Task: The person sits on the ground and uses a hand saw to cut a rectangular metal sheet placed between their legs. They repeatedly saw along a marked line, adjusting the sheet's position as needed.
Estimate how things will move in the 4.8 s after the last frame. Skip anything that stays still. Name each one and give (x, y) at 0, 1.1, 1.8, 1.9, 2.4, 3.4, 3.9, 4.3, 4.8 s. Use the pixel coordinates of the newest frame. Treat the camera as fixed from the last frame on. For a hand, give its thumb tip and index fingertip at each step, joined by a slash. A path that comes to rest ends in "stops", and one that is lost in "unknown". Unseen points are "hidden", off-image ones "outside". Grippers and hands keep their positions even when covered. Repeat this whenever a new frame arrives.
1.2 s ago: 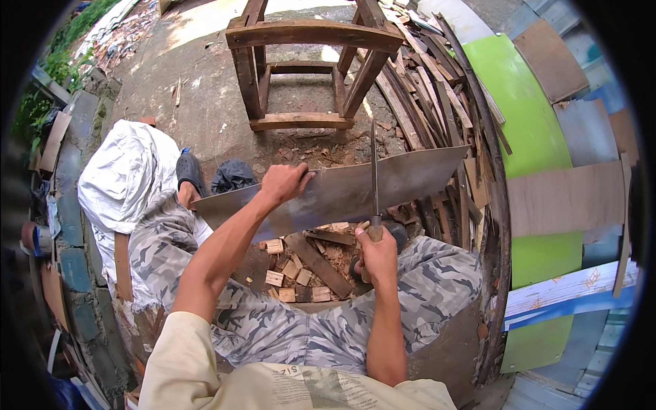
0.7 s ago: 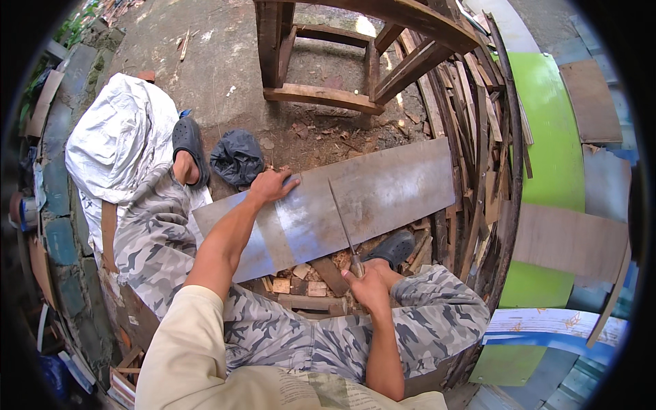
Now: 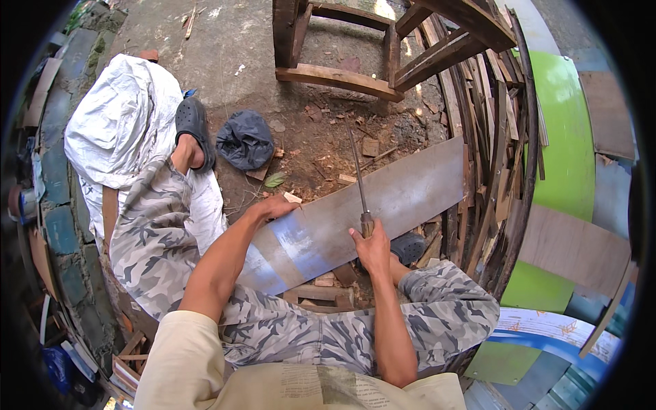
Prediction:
rectangular grey sheet with blue paint patches: (343, 217) (376, 236) (332, 217) (334, 216) (345, 207) (338, 208) stops
long blade with wooden handle: (361, 187) (338, 199) (360, 166) (376, 182) (368, 202) (327, 239) (330, 234) (333, 226) (333, 220)
left hand: (300, 207)/(290, 212) (320, 174)/(297, 161) (299, 198)/(288, 177) (300, 193)/(289, 180) (314, 176)/(301, 172) (307, 199)/(295, 174) (307, 195)/(295, 170) (309, 206)/(305, 178) (356, 261)/(360, 219)
right hand: (353, 231)/(367, 221) (366, 246)/(377, 236) (363, 198)/(373, 195) (372, 211)/(383, 211) (360, 242)/(370, 247) (328, 275)/(341, 257) (329, 270)/(344, 254) (334, 257)/(349, 242) (357, 229)/(360, 228)

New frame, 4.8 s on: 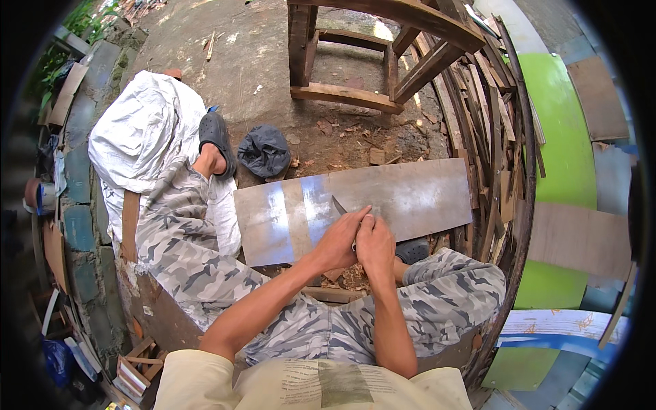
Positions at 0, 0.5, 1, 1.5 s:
left hand: (367, 253)/(369, 212) (377, 230)/(371, 223) (371, 227)/(365, 220) (368, 237)/(364, 231)
right hand: (366, 218)/(369, 221) (369, 203)/(377, 195) (356, 204)/(363, 183) (347, 242)/(370, 223)

